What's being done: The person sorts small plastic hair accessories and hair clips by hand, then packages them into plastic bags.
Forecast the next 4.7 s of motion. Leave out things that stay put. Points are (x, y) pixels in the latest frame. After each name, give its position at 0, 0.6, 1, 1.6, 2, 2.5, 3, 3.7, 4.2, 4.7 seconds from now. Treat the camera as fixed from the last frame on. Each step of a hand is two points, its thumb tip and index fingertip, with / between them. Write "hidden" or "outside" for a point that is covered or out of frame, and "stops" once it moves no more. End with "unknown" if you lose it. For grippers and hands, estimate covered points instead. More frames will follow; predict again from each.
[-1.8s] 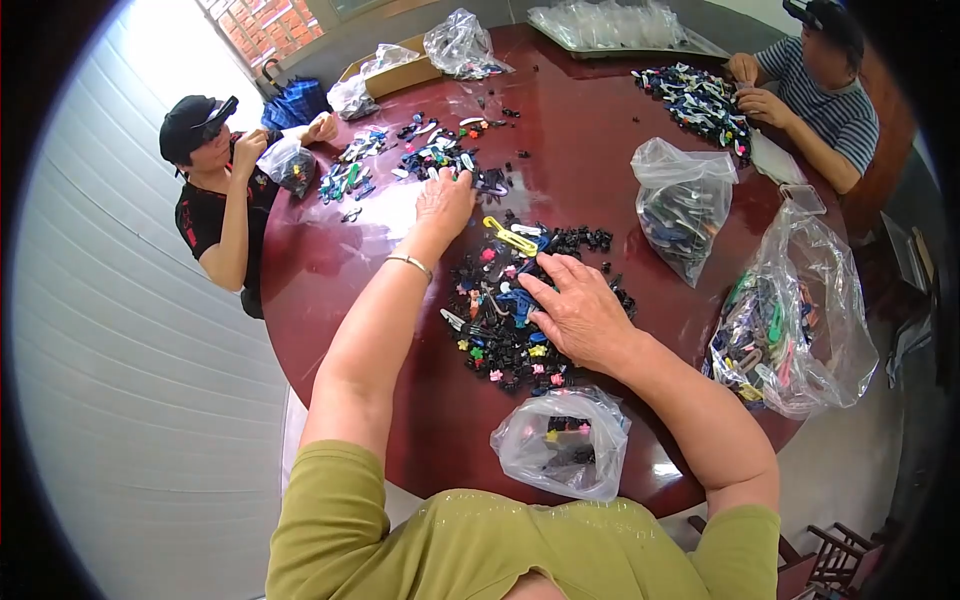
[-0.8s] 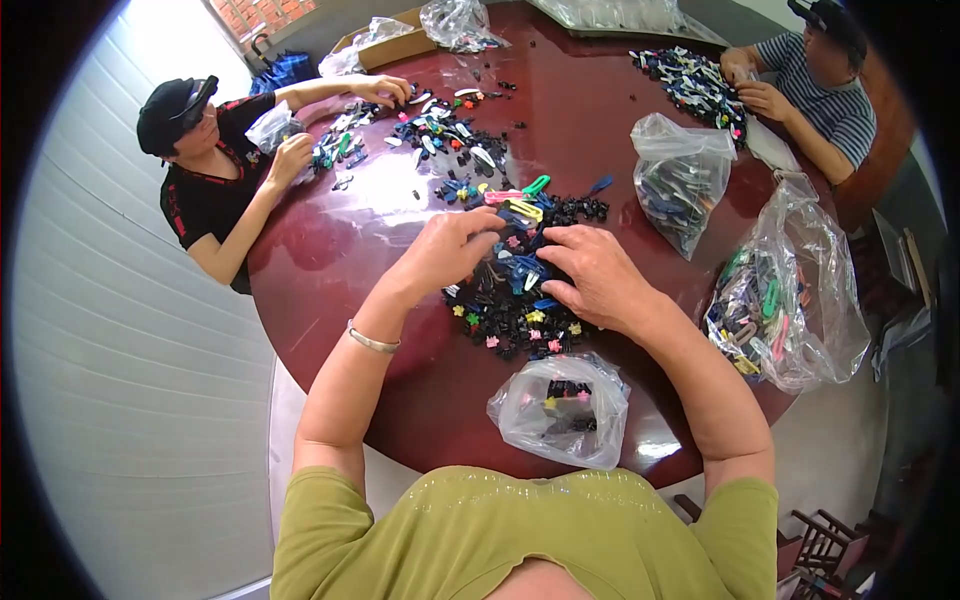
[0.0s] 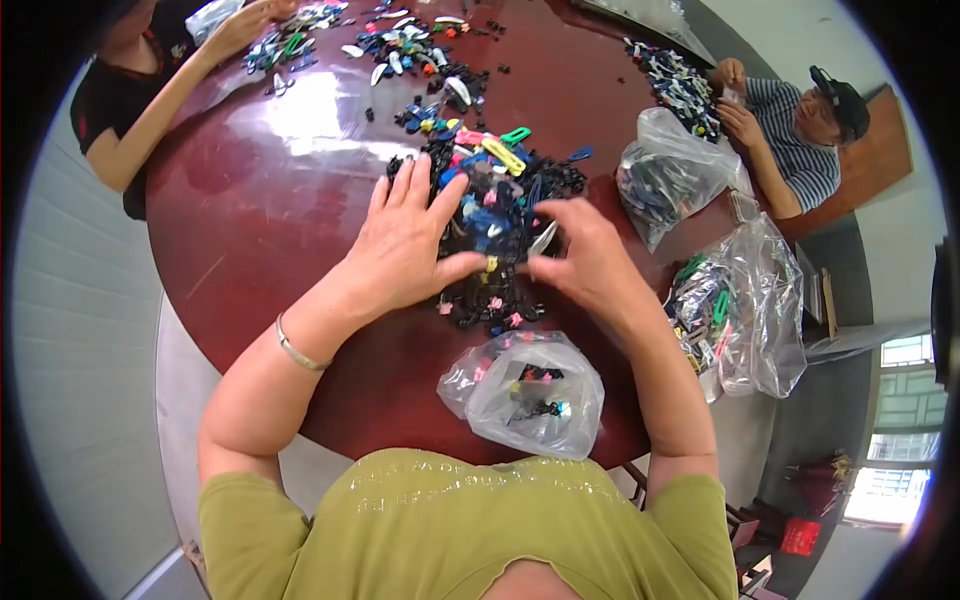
white snap hair clip: (543, 238) (550, 243) (550, 243) (558, 251) (536, 283) stops
small black claw clip: hidden hidden hidden hidden (545, 245) (582, 370) hidden hidden hidden hidden
left hand: (471, 260)/(457, 171) (455, 320)/(432, 281) (479, 335)/(458, 286) (473, 288)/(446, 258) (476, 273)/(467, 251) (479, 276)/(481, 271) (485, 313)/(487, 304) (480, 311)/(481, 294) (474, 288)/(475, 271) (466, 256)/(473, 235)
right hand: (532, 261)/(540, 211) (547, 327)/(554, 303) (504, 302)/(518, 282) (586, 247)/(588, 233) (552, 256)/(552, 240) (580, 391)/(588, 361) (533, 316)/(528, 302) (535, 306)/(533, 293) (557, 313)/(559, 294) (517, 312)/(519, 300)

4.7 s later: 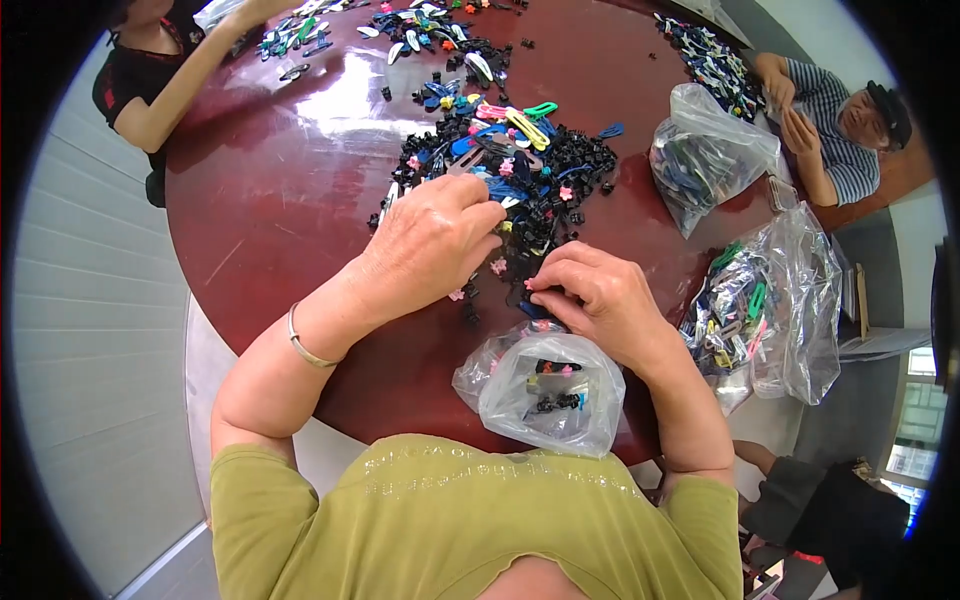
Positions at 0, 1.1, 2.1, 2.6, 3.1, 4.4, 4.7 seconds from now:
coral pink flower claw clip: (530, 283) (552, 400) stops
right hand: (540, 298)/(542, 286) (589, 324)/(591, 303) (569, 296)/(566, 274) (547, 287)/(542, 276) (539, 281)/(546, 271) (581, 420)/(586, 406) (591, 334)/(600, 323)

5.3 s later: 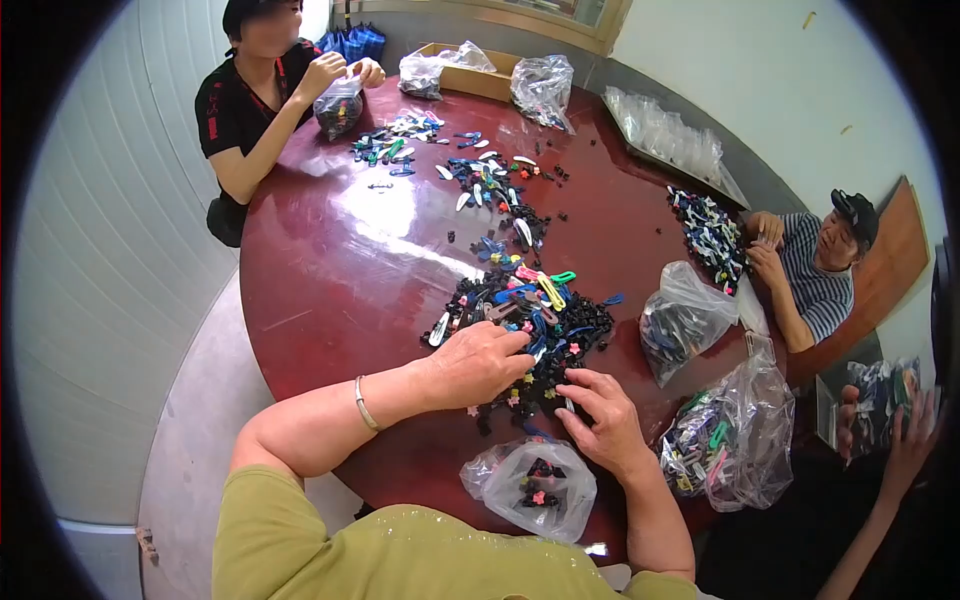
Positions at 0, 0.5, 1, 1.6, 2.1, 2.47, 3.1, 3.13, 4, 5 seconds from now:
left hand: (510, 376)/(525, 364) (513, 366)/(522, 359) (511, 356)/(521, 340) (509, 356)/(516, 342) (506, 354)/(516, 339) (505, 354)/(515, 341) (498, 330)/(501, 321) (500, 335)/(503, 325) (505, 387)/(520, 360) (512, 380)/(507, 363)
right hand: (562, 413)/(564, 390) (564, 410)/(565, 390) (582, 383)/(595, 356) (571, 387)/(586, 358) (572, 385)/(586, 358) (573, 383)/(586, 358) (564, 396)/(574, 377) (562, 396)/(572, 376) (558, 400)/(563, 367) (541, 431)/(541, 414)

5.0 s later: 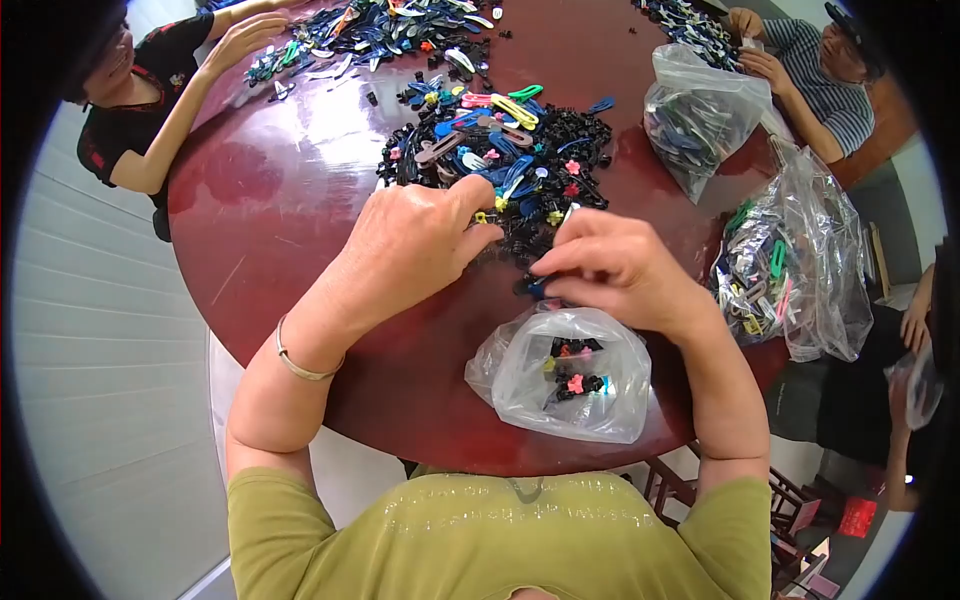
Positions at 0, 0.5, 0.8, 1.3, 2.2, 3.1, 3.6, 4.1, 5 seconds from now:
small black claw clip: hidden hidden hidden hidden hidden hidden (531, 237) (598, 364) hidden
left hand: (489, 232)/(474, 212) (468, 214)/(461, 202) (482, 257)/(478, 240) (484, 251)/(474, 247) (521, 391)/(492, 358) (484, 253)/(491, 215) (483, 258)/(499, 229) (488, 244)/(482, 223) (492, 246)/(491, 230)
right hand: (552, 292)/(544, 269) (533, 261)/(531, 245) (558, 247)/(564, 230) (558, 239)/(558, 226) (566, 249)/(564, 232) (563, 240)/(557, 224) (542, 249)/(541, 228) (604, 366)/(600, 339) (605, 324)/(612, 304)

